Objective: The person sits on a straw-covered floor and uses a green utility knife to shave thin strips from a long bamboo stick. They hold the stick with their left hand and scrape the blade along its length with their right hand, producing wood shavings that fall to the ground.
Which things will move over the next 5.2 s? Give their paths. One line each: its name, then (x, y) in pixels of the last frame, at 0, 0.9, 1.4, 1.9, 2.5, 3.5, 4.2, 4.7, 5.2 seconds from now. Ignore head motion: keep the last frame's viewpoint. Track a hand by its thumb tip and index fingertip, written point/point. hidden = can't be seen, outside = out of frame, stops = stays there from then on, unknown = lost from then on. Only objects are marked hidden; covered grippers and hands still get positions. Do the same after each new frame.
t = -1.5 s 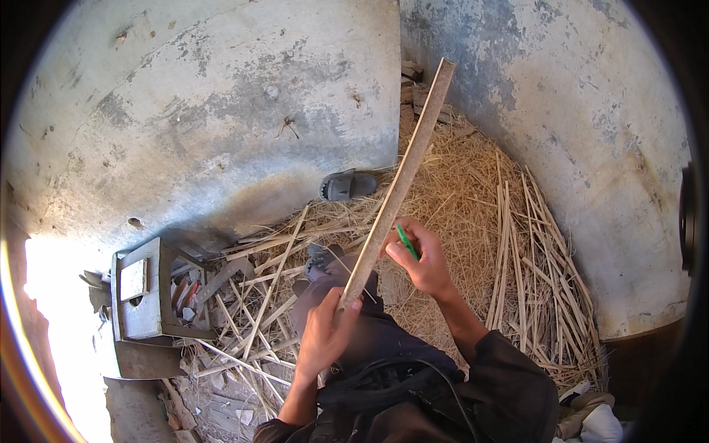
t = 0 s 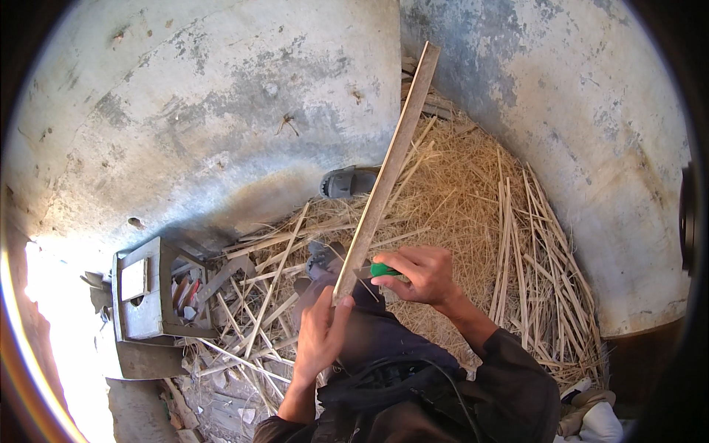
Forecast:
long split bamboo stick: (380, 195) (399, 204) (404, 210) (416, 209) (412, 200) (405, 196) (400, 194) (410, 197) (415, 196)
green utility knife: (383, 270) (425, 237) (425, 230) (439, 222) (397, 268) (388, 268) (411, 249) (397, 263) (416, 247)
left hand: (349, 301)/(345, 304) (369, 309)/(364, 315) (359, 305)/(370, 300) (364, 309)/(373, 296) (352, 289)/(366, 293) (378, 300)/(360, 298) (357, 297)/(355, 309) (359, 300)/(363, 309) (356, 304)/(365, 323)
right hand: (380, 270)/(388, 252) (400, 240)/(395, 230) (397, 237)/(393, 233) (408, 229)/(403, 215) (384, 280)/(388, 257) (376, 279)/(388, 259) (394, 260)/(402, 244) (384, 270)/(395, 253) (399, 255)/(410, 240)

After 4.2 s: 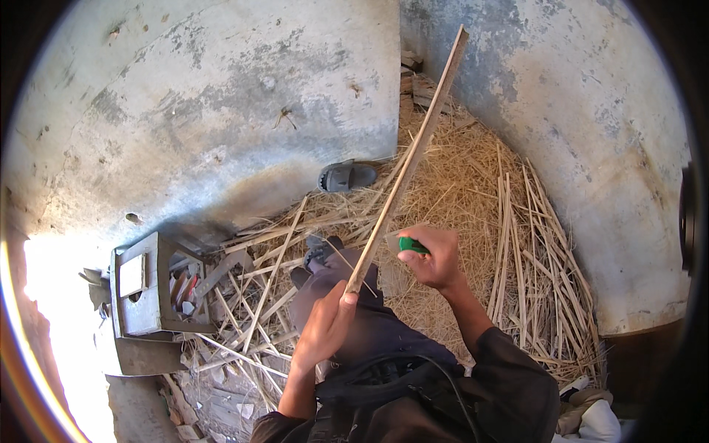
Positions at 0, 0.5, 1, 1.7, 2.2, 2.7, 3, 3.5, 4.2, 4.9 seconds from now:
long split bamboo stick: (399, 188) (408, 192) (413, 190) (411, 191) (420, 202) (406, 195) (409, 196) (409, 197) (403, 207) (402, 235)
green utility knife: (409, 245) (395, 258) (414, 242) (417, 238) (487, 168) (431, 237) (412, 249) (421, 237) (423, 228) (468, 183)
left hand: (353, 292)/(352, 304) (356, 296)/(360, 305) (353, 300)/(362, 319) (353, 297)/(358, 322) (348, 308)/(350, 335) (345, 303)/(352, 330) (347, 305)/(354, 331) (346, 307)/(354, 331) (342, 314)/(347, 337) (335, 335)/(342, 362)
right hand: (392, 255)/(400, 240) (382, 266)/(393, 248) (397, 251)/(408, 235) (400, 245)/(412, 230) (477, 175)/(469, 177) (414, 245)/(416, 228) (397, 262)/(399, 243) (404, 248)/(404, 228) (406, 234)/(410, 218) (459, 187)/(451, 181)

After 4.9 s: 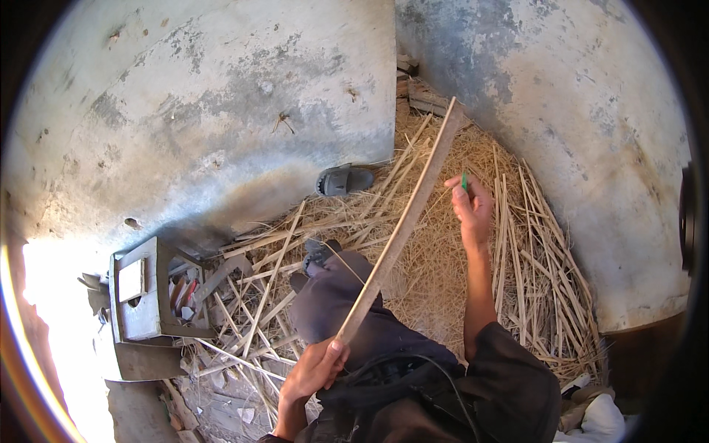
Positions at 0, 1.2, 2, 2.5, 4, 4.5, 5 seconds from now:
long split bamboo stick: (400, 237) (411, 219) (398, 199) (394, 199) (390, 212) (402, 226) (415, 238)
green utility knife: (464, 184) (443, 229) (395, 264) (394, 261) (428, 236) (437, 218) (467, 181)
left hand: (336, 337)/(342, 364) (364, 321)/(364, 308) (362, 298)/(361, 296) (362, 297)/(360, 305) (358, 308)/(345, 316) (363, 318)/(349, 321) (364, 338)/(352, 338)
right hand: (456, 188)/(447, 183) (408, 234)/(409, 238) (382, 276)/(385, 255) (383, 272)/(386, 248) (413, 241)/(417, 230) (413, 225)/(421, 213) (456, 190)/(451, 183)

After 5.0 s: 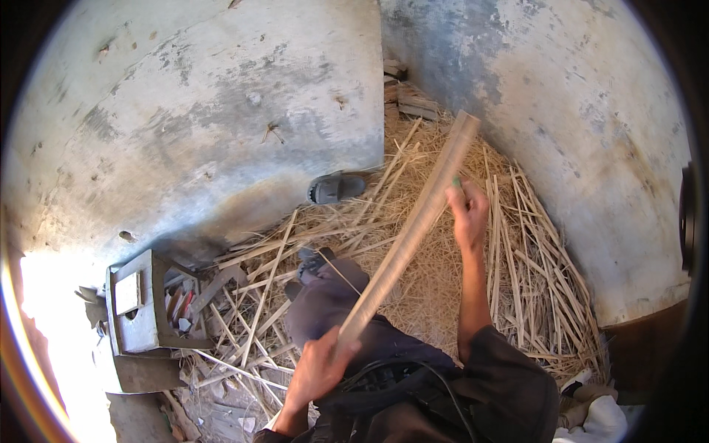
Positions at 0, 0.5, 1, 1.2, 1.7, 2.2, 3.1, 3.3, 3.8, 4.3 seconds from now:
long split bamboo stick: (407, 244) (381, 231) (384, 234) (384, 236) (389, 239) (382, 234) (399, 230) (401, 232) (370, 231) (364, 234)
green utility knife: (458, 185) (446, 213) (445, 211) (445, 208) (453, 204) (460, 203) (441, 219) (442, 225) (425, 230) (422, 231)
left hand: (359, 344)/(348, 345) (351, 334)/(339, 340) (354, 331)/(343, 338) (354, 330)/(343, 338) (351, 330)/(344, 336) (347, 329)/(343, 333) (359, 330)/(347, 326) (370, 315)/(357, 303) (367, 275)/(376, 279) (359, 284)/(367, 287)
right hand: (446, 195)/(442, 187) (445, 205)/(426, 201) (417, 212)/(411, 206) (415, 209)/(413, 209) (436, 205)/(427, 209) (462, 200)/(456, 200) (405, 226)/(399, 213) (404, 229)/(400, 219) (410, 240)/(404, 202) (415, 237)/(414, 215)

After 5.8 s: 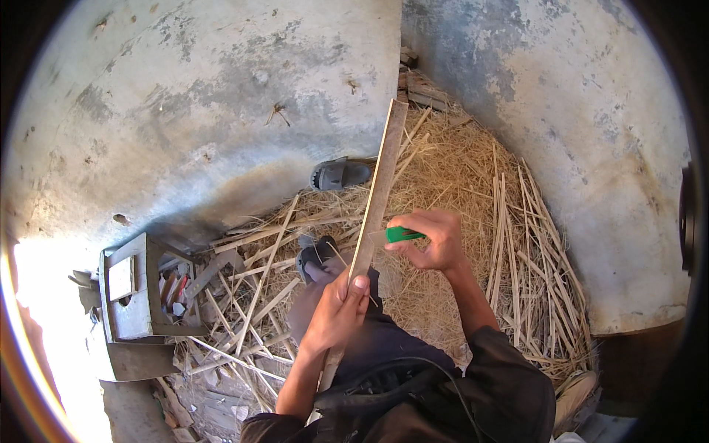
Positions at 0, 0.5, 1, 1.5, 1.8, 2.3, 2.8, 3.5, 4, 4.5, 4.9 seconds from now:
long split bamboo stick: (369, 230) (385, 247) (377, 235) (378, 236) (376, 234) (372, 232) (382, 235) stops
green utility knife: (400, 234) (476, 145) (416, 235) (414, 226) (415, 211) (412, 200) (431, 177) (429, 222) (412, 235) (404, 251) (407, 252)
left hand: (361, 272)/(365, 292) (367, 289)/(368, 310) (364, 281)/(367, 304) (365, 282)/(369, 303) (363, 280)/(367, 302) (365, 280)/(366, 301) (367, 284)/(368, 307) (359, 284)/(369, 310) (374, 295)/(371, 309) (377, 293)/(368, 288) (375, 291)/(364, 290)
right hand: (383, 247)/(391, 227) (458, 146)/(456, 147) (403, 246)/(407, 228) (398, 241)/(400, 220) (400, 221)/(403, 196) (405, 201)/(408, 178) (425, 184)/(415, 173) (387, 230)/(381, 209) (398, 248)/(390, 225) (391, 263)/(397, 234) (396, 262)/(402, 231)

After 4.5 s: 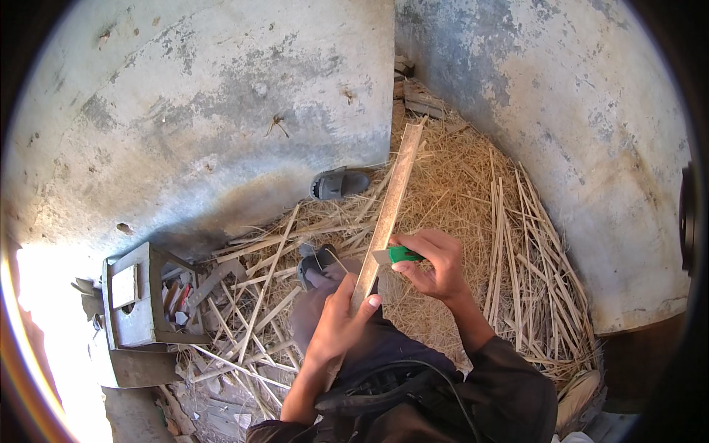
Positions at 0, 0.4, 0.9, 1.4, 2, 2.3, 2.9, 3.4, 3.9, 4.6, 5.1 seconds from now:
long split bamboo stick: (379, 243) (377, 243) (379, 242) (384, 249) (380, 247) (396, 261) (386, 248) (376, 245) (373, 243) (378, 246) (384, 250)
green utility knife: (401, 255) (404, 255) (406, 249) (439, 195) (434, 192) (464, 154) (432, 216) (401, 256) (399, 251) (426, 204) (433, 179)
left hand: (376, 296)/(368, 293) (374, 295)/(363, 294) (376, 292)/(361, 293) (380, 296)/(363, 295) (378, 296)/(362, 293) (384, 308)/(366, 301) (379, 300)/(375, 300) (375, 298)/(369, 293) (373, 296)/(368, 292) (379, 298)/(368, 298) (381, 298)/(374, 299)
right hand: (388, 266)/(394, 238) (393, 266)/(398, 235) (397, 257)/(402, 228) (427, 198)/(431, 181) (421, 197)/(424, 179) (454, 154)/(452, 148) (427, 222)/(416, 214) (389, 270)/(393, 245) (386, 264)/(392, 235) (416, 204)/(421, 188) (440, 179)/(417, 186)

